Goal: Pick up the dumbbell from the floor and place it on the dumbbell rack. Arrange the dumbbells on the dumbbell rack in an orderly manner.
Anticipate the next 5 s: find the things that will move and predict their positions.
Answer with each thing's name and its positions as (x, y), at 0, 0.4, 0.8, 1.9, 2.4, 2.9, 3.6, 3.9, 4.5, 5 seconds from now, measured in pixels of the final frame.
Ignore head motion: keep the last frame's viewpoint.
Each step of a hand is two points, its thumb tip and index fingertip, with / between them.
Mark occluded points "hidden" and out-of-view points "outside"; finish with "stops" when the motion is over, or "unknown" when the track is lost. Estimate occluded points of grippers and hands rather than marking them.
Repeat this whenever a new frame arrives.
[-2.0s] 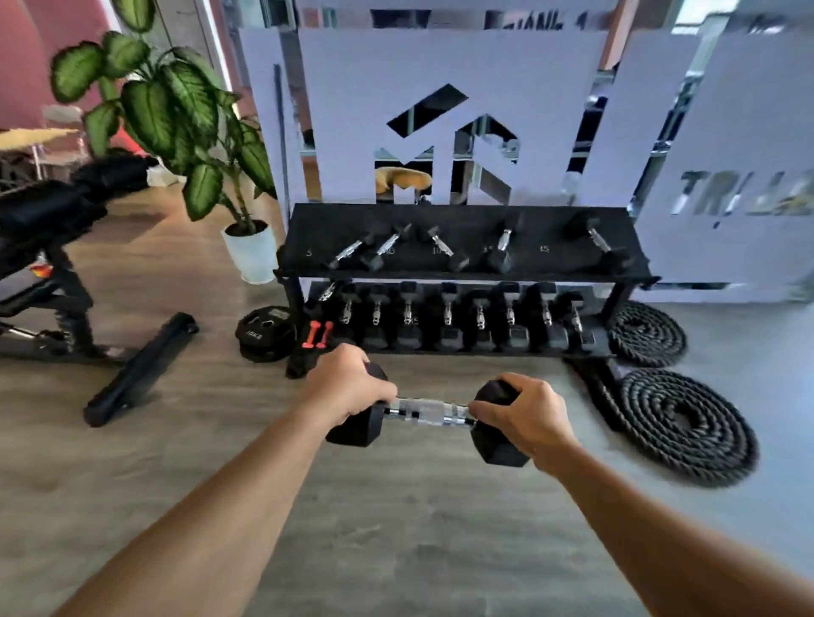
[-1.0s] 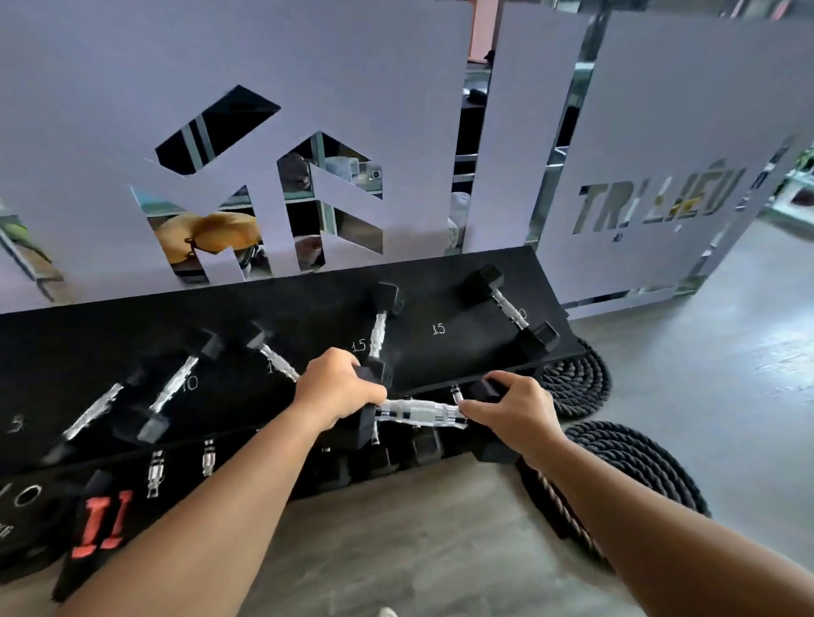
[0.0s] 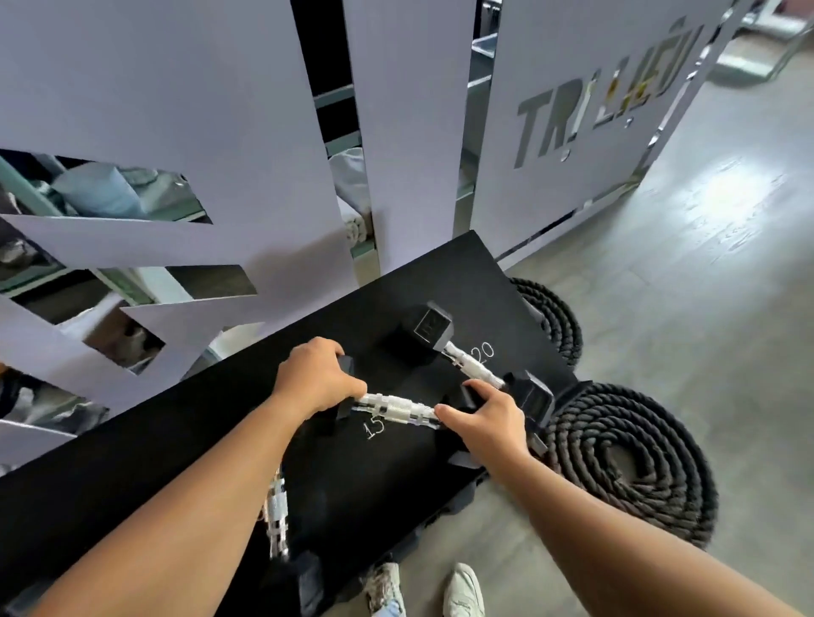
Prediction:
left hand: (364, 387)/(347, 362) (369, 379)/(362, 351) (383, 380)/(372, 351) outside outside outside outside outside outside outside
right hand: (433, 403)/(456, 385) (420, 407)/(445, 404) (439, 412)/(458, 404) (72, 564)/(124, 492) outside outside outside outside outside outside

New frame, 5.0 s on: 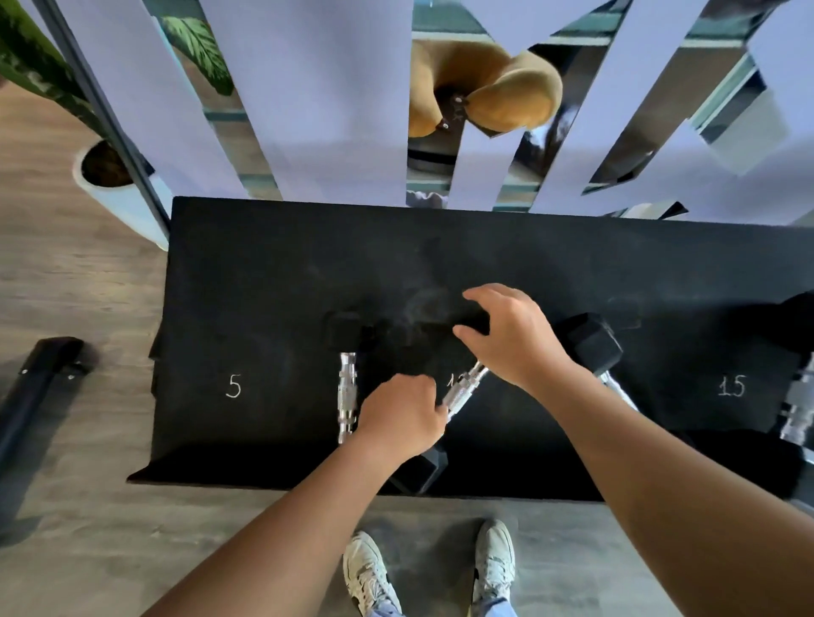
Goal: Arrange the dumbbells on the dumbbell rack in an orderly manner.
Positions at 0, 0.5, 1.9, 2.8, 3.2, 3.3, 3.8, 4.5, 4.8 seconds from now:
black hex dumbbell, size 10: (619, 393) (619, 393) (630, 414) (617, 410) (602, 396) (601, 399) (612, 397) stops
left hand: (442, 400)/(426, 410) (458, 411)/(444, 414) (598, 426)/(554, 431) (652, 423)/(652, 443) (625, 423)/(614, 430) (626, 425)/(613, 431) (688, 414)/(661, 420) (806, 427)/(779, 414) (793, 425)/(786, 423)
right hand: (460, 327)/(473, 290) (478, 357)/(507, 306) (583, 370)/(569, 317) (589, 382)/(578, 319) (608, 352)/(619, 302) (606, 353)/(619, 303) (710, 345)/(716, 298) outside outside

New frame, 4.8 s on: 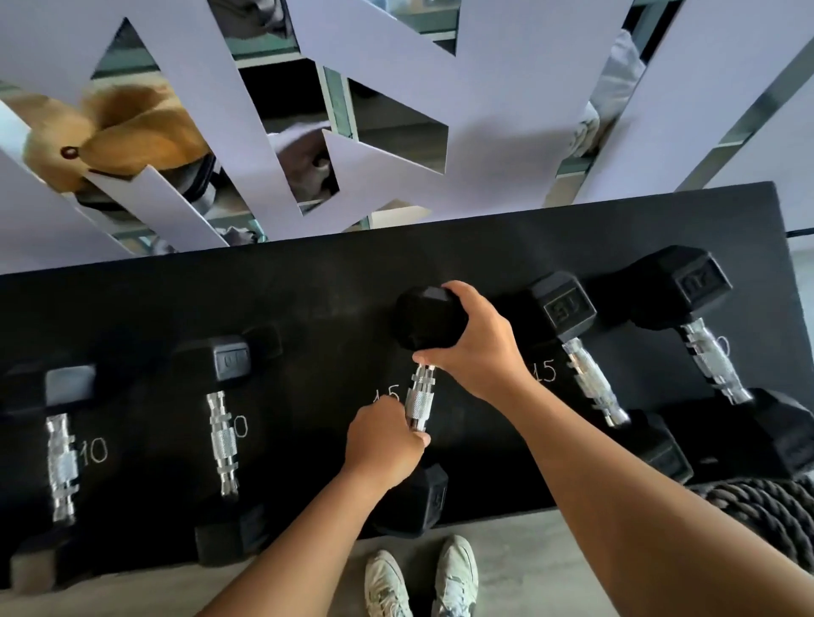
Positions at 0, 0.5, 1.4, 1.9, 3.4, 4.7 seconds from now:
black hex dumbbell, size 15: (594, 380) (594, 380) (593, 383) (583, 383) (565, 384) (565, 384)
black hex dumbbell, size 15: (421, 398) (391, 407) stops
large black hex dumbbell, size 20: (715, 361) (715, 361) (715, 361) (715, 361) (715, 361) (765, 350)
left hand: (422, 433)/(405, 434) (412, 438)/(381, 444) (610, 414)/(559, 406) (634, 400)/(596, 416) (718, 384)/(682, 394) (786, 361)/(759, 371)
right hand: (413, 358)/(438, 288) (367, 366)/(371, 289) (554, 332)/(552, 265) (553, 354)/(540, 271) (676, 285)/(669, 226) (758, 304)/(757, 233)

